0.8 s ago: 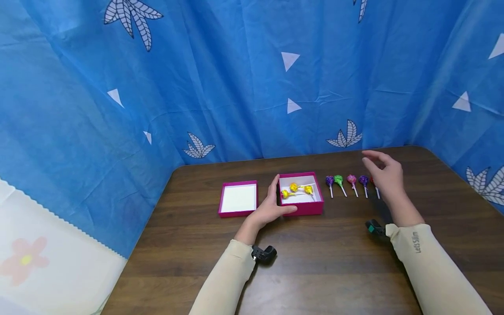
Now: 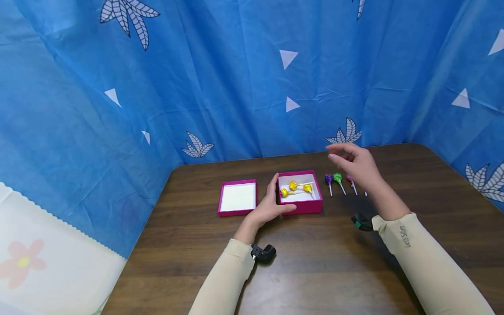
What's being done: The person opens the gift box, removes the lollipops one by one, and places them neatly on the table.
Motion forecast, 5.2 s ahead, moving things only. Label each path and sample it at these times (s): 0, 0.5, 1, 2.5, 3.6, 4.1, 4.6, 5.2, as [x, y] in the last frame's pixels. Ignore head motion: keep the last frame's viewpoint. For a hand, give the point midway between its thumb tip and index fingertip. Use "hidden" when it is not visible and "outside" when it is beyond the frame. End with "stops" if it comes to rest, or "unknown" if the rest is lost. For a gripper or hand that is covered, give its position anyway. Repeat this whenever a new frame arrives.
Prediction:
red lollipop: hidden hidden hidden hidden [300, 181] [317, 171] [337, 174] [367, 190]
right hand: [329, 152] [303, 178] [290, 196] [286, 208] [301, 180] [318, 169] [339, 172] [369, 185]

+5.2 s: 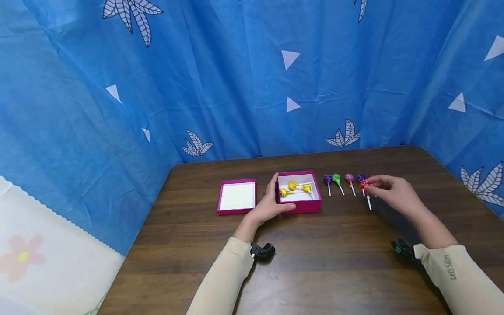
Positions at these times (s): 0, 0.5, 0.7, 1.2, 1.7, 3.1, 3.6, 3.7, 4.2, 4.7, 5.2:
red lollipop: [365, 190] [374, 196] [377, 200] [379, 204] stops
right hand: [367, 186] [377, 192] [379, 195] [383, 200] [382, 203] [389, 185] [377, 178] [373, 177] [347, 171] [321, 175] [304, 180]

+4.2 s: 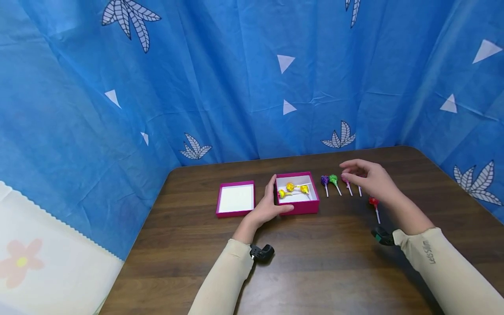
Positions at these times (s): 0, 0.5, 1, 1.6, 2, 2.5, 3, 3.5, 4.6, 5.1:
yellow lollipop: [283, 194] [283, 194] [283, 194] [283, 194] [283, 194] [283, 194] [281, 194] [281, 193] [282, 183] [289, 177]
right hand: [343, 171] [318, 176] [302, 181] [286, 185] [282, 189] [282, 192] [280, 194] [280, 194] [281, 183] [287, 179]

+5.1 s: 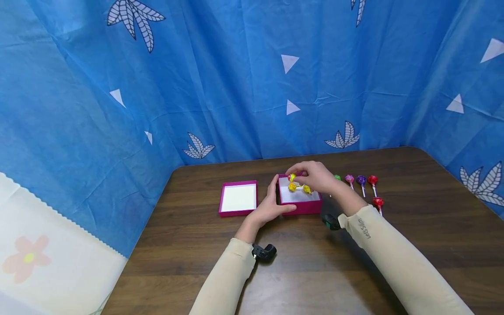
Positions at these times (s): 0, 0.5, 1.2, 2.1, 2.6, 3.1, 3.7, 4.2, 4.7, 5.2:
yellow lollipop: [292, 178] [304, 177] [327, 179] [352, 193] [361, 197] [362, 200] stops
right hand: [290, 179] [302, 176] [326, 176] [353, 188] [362, 192] [363, 195] [363, 199] [362, 198] [363, 194] [363, 187]

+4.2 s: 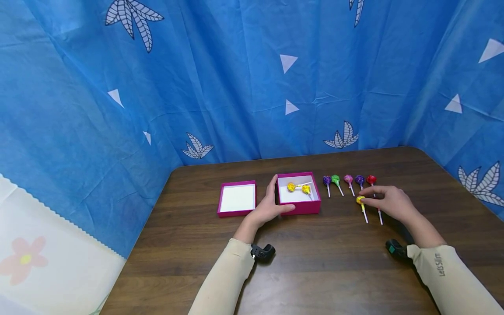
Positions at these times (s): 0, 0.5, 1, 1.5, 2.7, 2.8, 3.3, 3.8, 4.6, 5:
right hand: [361, 198] [361, 193] [362, 187] [352, 179] [309, 173] [307, 173] [301, 179] [299, 183] [298, 187] [299, 188]

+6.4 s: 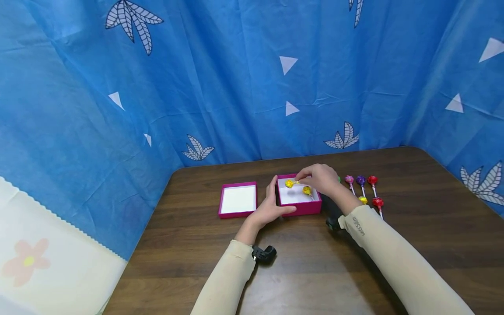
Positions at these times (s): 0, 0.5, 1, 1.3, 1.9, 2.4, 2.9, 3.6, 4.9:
yellow lollipop: [291, 184] [294, 181] [305, 177] [314, 175] [332, 176] [344, 181] [349, 189] [350, 201] [350, 205]
right hand: [298, 182] [302, 180] [314, 178] [323, 177] [340, 178] [344, 181] [348, 186] [347, 197] [349, 201]

